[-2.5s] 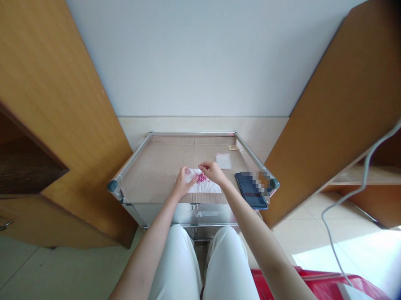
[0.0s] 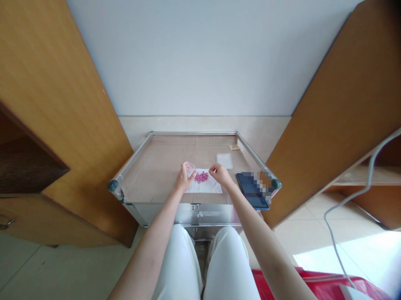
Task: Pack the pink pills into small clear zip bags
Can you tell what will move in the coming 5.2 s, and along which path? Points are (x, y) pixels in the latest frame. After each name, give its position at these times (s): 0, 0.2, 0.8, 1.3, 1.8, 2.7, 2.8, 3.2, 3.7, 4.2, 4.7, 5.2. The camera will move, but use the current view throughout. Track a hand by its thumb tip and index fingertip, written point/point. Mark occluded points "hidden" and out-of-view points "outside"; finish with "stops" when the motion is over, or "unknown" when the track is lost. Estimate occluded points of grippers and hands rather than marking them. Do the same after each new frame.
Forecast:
right hand: (211, 171)/(209, 171) (201, 163)/(200, 164) (208, 169)/(205, 168) (209, 173)/(206, 173) (200, 161)/(199, 161) (203, 172)/(206, 171) (204, 172)/(206, 170) (202, 164)/(204, 167) (195, 165)/(192, 164) (198, 172)/(198, 171) (198, 171)/(199, 171) (195, 160)/(195, 161)

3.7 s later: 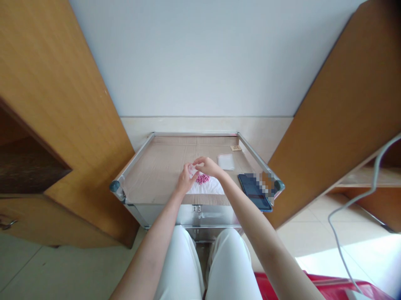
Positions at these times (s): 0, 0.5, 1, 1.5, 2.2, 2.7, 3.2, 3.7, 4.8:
right hand: (197, 165)/(193, 165) (200, 172)/(199, 172) (199, 172)/(200, 172) (197, 161)/(197, 162) (202, 165)/(201, 167) (209, 176)/(208, 177) (210, 175)/(209, 176) (199, 172)/(200, 175) (201, 167)/(201, 169)

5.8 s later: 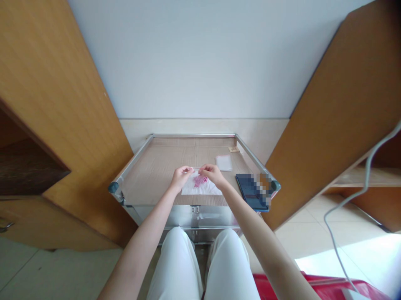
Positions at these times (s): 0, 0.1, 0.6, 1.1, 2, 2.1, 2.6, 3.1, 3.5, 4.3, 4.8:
small clear zip bag: (196, 178) (197, 178) (198, 180) (198, 180) (198, 178) (198, 177) (199, 177) (198, 177) (198, 176) (197, 170) (179, 165)
left hand: (193, 170)/(193, 171) (194, 171)/(194, 172) (198, 174)/(197, 175) (198, 172)/(197, 174) (196, 171)/(195, 172) (196, 170)/(195, 172) (197, 170)/(196, 172) (194, 170)/(194, 170) (192, 168)/(191, 169) (191, 170)/(191, 169) (175, 163)/(176, 161)
right hand: (200, 171)/(199, 173) (200, 172)/(199, 174) (199, 173)/(198, 174) (200, 173)/(199, 175) (204, 170)/(203, 173) (205, 169)/(203, 171) (199, 169)/(198, 171) (203, 168)/(202, 170) (202, 167)/(200, 169) (204, 161)/(201, 162) (217, 170)/(215, 169)

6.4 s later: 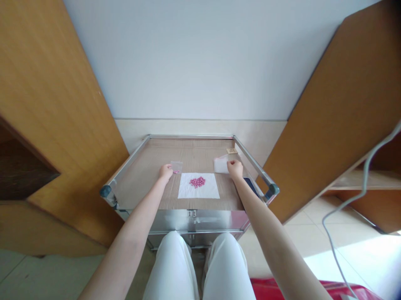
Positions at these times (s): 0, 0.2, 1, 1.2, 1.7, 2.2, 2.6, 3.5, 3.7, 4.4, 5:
small clear zip bag: (222, 162) (221, 161) (199, 168) (197, 171) (196, 179) (194, 180) (193, 181) (191, 182) stops
left hand: (172, 172)/(173, 166) (171, 171)/(172, 166) (196, 165)/(199, 167) (195, 169)/(196, 172) (196, 179)/(193, 182) (196, 181)/(194, 173) (200, 187)/(196, 170) (197, 183)/(192, 170) (198, 185)/(193, 171) (196, 183)/(191, 171) (195, 181)/(189, 171)
right hand: (229, 163)/(228, 164) (228, 161)/(227, 163) (206, 175)/(204, 176) (207, 175)/(204, 176) (203, 175)/(201, 177) (200, 180)/(198, 179) (198, 180)/(193, 177) (198, 178)/(191, 177) (198, 180)/(191, 178) (205, 175)/(200, 173) (204, 182)/(204, 182)

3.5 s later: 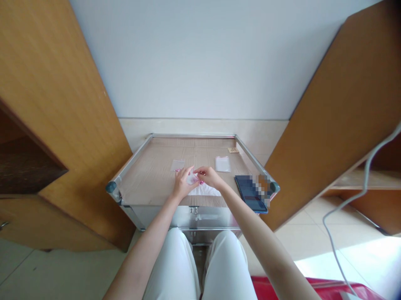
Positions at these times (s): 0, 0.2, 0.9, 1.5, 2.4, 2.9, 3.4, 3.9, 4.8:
right hand: (200, 176)/(193, 174) (200, 178)/(193, 176) (206, 172)/(202, 171) (206, 180)/(205, 180) (200, 170)/(200, 170) (201, 170)/(199, 171) (207, 182)/(206, 181) (207, 182)/(207, 182) (197, 171)/(195, 173)

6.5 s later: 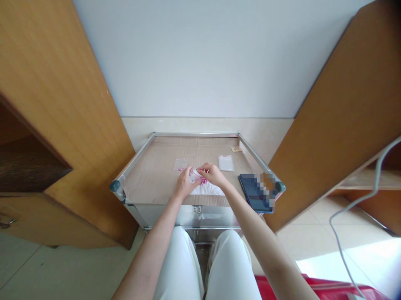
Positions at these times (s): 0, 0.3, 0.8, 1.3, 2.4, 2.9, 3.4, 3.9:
right hand: (199, 170)/(197, 171) (211, 172)/(209, 173) (212, 178)/(210, 181) (209, 171)/(207, 173) (210, 180)/(208, 180) (205, 169)/(203, 170) (208, 172)/(205, 172) (210, 179)/(207, 178)

